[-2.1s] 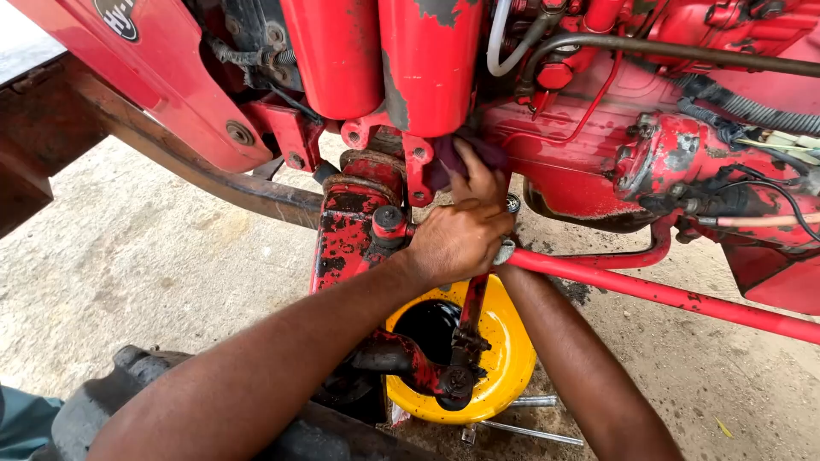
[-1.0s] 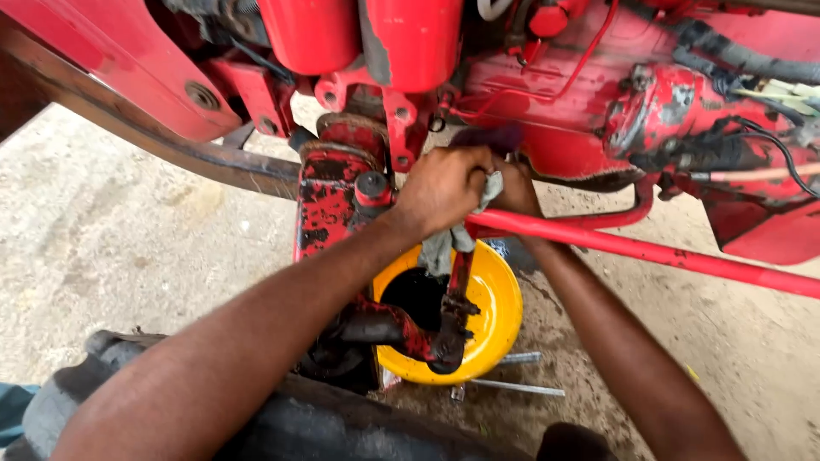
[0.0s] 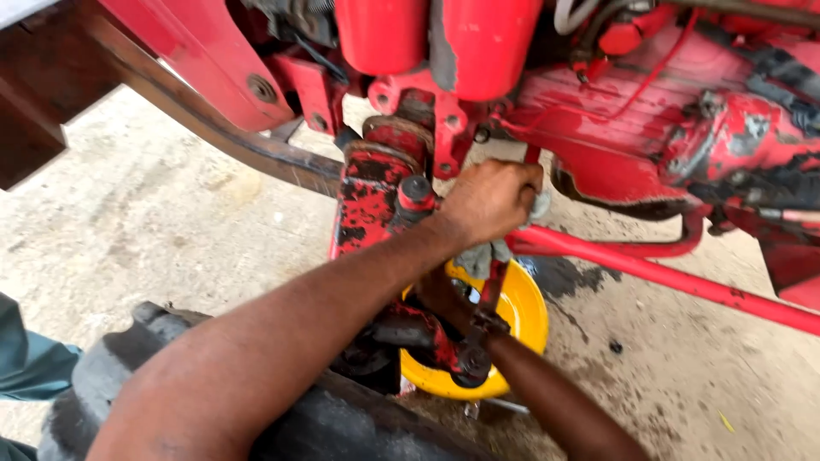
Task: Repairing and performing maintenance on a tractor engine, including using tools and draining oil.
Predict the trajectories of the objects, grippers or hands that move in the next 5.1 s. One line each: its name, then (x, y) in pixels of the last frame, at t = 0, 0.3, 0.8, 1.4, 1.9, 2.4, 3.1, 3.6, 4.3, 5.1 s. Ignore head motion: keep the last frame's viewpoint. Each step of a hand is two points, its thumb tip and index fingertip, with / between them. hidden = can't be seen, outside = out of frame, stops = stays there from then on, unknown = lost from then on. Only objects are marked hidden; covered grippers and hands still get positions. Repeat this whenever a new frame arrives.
purple cloth: (463, 284) (442, 293) (599, 347) hidden hidden hidden hidden hidden hidden hidden
grey-green rag: (487, 252) (488, 243) (477, 222) (496, 214) (667, 333) hidden hidden hidden hidden hidden
left hand: (525, 191)/(530, 192) (524, 185)/(530, 183) (513, 168)/(518, 170) (513, 180)/(524, 174) (647, 301)/(615, 225) unknown
right hand: (465, 271)/(464, 252) (465, 297)/(449, 281) (603, 350)/(583, 337) (585, 330)/(558, 303) (736, 278)/(615, 270) unknown

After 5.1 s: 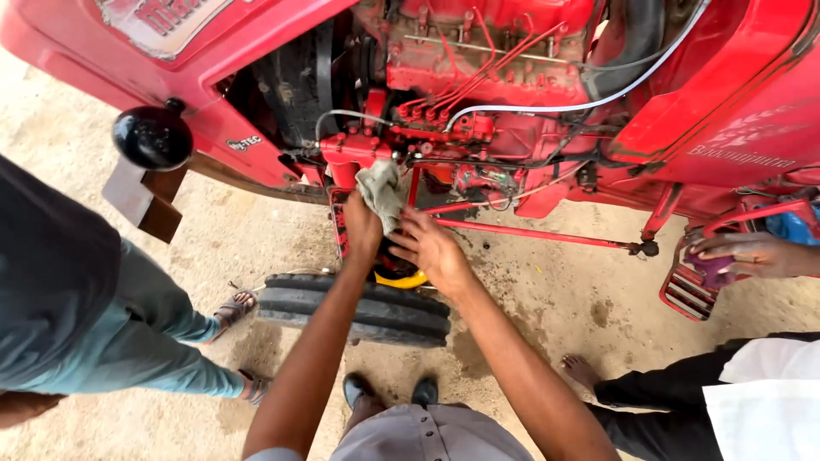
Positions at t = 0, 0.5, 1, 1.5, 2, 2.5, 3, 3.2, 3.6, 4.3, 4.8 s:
grey-green rag: (382, 192) (427, 242) (480, 218) (469, 241) (472, 238) (469, 220) (468, 217) (463, 209) (465, 180) (459, 209) (429, 170)
left hand: (388, 196)/(397, 190) (440, 237)/(430, 212) (435, 138)/(441, 133) (466, 153)/(469, 156) (460, 142)/(479, 134) (433, 128)/(443, 117) (456, 206)/(472, 205) (458, 206)/(469, 194) (464, 184)/(459, 162) (461, 200)/(462, 195) (438, 169)/(455, 173)
right hand: (429, 212)/(406, 205) (446, 225)/(431, 222) (494, 198)/(485, 198) (482, 221)/(475, 222) (484, 219)/(478, 220) (484, 204)/(478, 202) (491, 194)/(478, 215) (479, 175)/(465, 169) (486, 146)/(469, 138) (464, 142)/(482, 135) (458, 156)/(463, 134)

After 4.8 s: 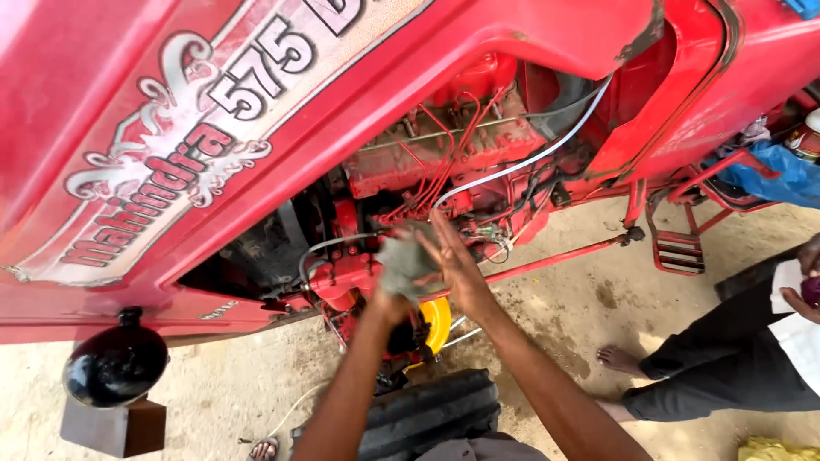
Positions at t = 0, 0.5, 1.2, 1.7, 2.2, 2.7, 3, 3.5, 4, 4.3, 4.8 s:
grey-green rag: (406, 262) (475, 270) (723, 311) (740, 189) (808, 229) (790, 175) outside outside outside outside outside
blue plastic bag: (771, 174) (771, 174) (771, 174) (771, 174) (771, 174) (776, 207) (801, 194) (805, 198) (797, 201) (800, 197) (799, 189)
left hand: (410, 252)/(427, 247) (484, 292)/(474, 291) (718, 332)/(730, 312) (702, 194)/(699, 179) (806, 216)/(798, 224) (764, 166)/(753, 163) (812, 131)/(794, 135) outside outside outside outside/(808, 134)
right hand: (445, 252)/(431, 217) (486, 227)/(485, 211) (588, 250)/(575, 236) (741, 199)/(703, 186) (812, 229)/(785, 227) (733, 217)/(735, 205) (742, 209)/(739, 201) (729, 212)/(724, 202) (726, 203)/(718, 195) (741, 201)/(728, 192) (763, 199)/(753, 192)

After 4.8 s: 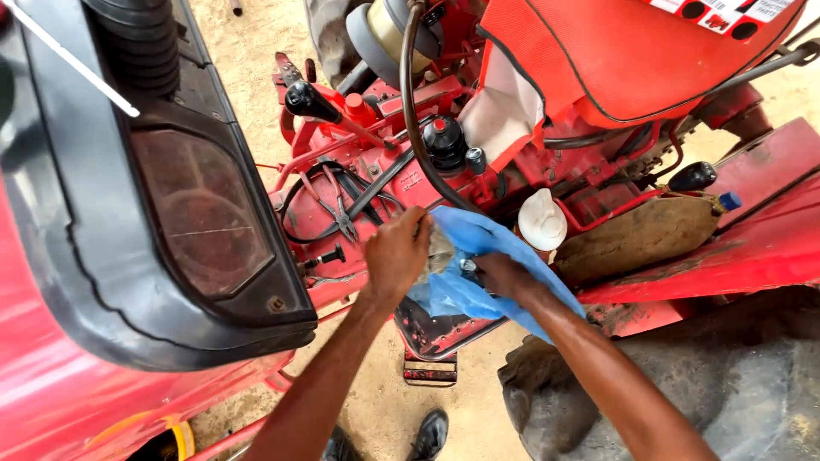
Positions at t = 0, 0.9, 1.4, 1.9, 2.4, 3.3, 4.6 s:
grey-green rag: (438, 251) outside outside hidden hidden hidden hidden
long double-ended ring spanner: (469, 266) (487, 338) outside outside outside outside outside
left hand: (428, 216)/(419, 221) (433, 380)/(432, 361) outside outside outside outside outside
right hand: (475, 272)/(468, 262) (451, 281)/(426, 252) outside outside outside outside outside

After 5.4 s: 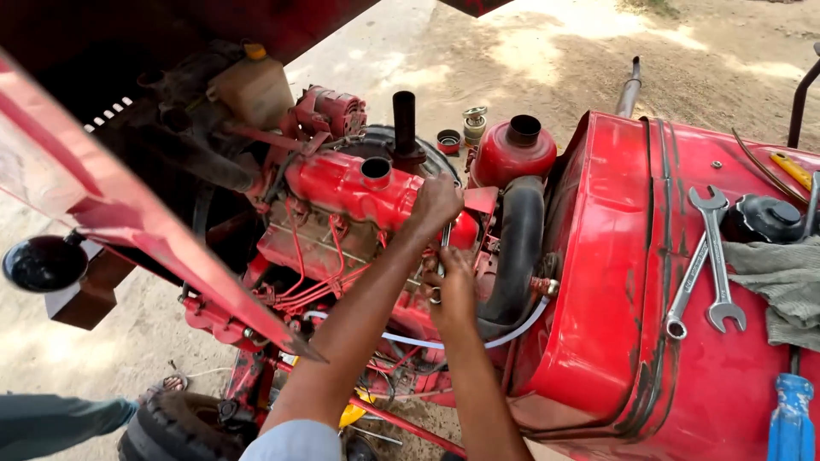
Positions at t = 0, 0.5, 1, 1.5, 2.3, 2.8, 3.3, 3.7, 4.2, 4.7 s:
long double-ended ring spanner: (443, 243) (385, 196) (383, 225) (387, 220) (220, 182) (237, 202) (325, 207) (313, 210) (298, 218) (287, 212)
left hand: (461, 189)/(446, 183) (446, 206)/(455, 197) (449, 211)/(446, 204) (419, 182)/(410, 176) (286, 168)/(284, 167) (299, 165)/(293, 162) (315, 160)/(288, 159) (310, 160)/(294, 172) (317, 156)/(302, 170) (302, 158)/(299, 160)
right hand: (445, 247)/(431, 249) (377, 202)/(364, 199) (378, 229)/(371, 228) (362, 243)/(360, 240) (201, 176)/(192, 181) (221, 206)/(218, 207) (336, 221)/(329, 216) (311, 234)/(303, 235) (292, 239)/(288, 235) (266, 240)/(262, 239)

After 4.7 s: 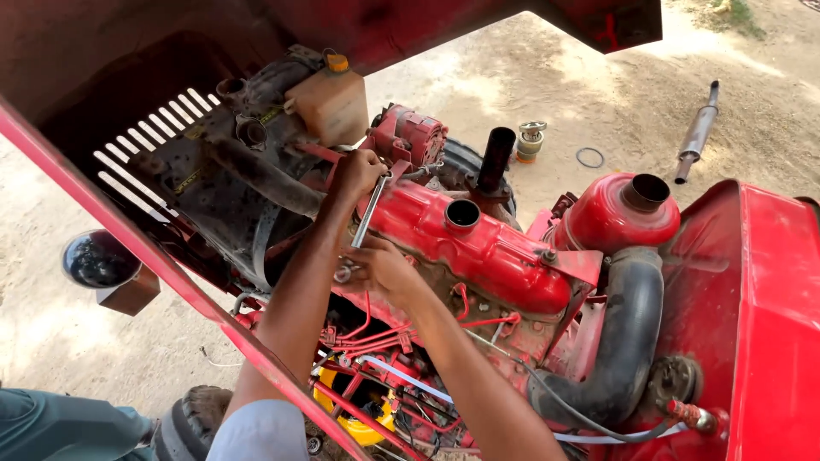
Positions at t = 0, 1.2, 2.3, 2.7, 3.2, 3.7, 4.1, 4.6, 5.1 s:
long double-ended ring spanner: (365, 220) (805, 270) outside outside outside outside hidden hidden hidden
short open-jaw spanner: hidden hidden hidden hidden outside (622, 372) (558, 286) stops
left hand: (383, 165)/(378, 167) outside/(819, 254) outside outside outside (610, 293)/(616, 298) (530, 249)/(530, 243) (537, 253)/(535, 249) (537, 255)/(535, 253)
right hand: (352, 251)/(347, 248) (776, 370)/outside outside outside outside (630, 406)/(610, 376) (556, 306)/(549, 293) (575, 291)/(563, 302) (575, 297)/(561, 310)

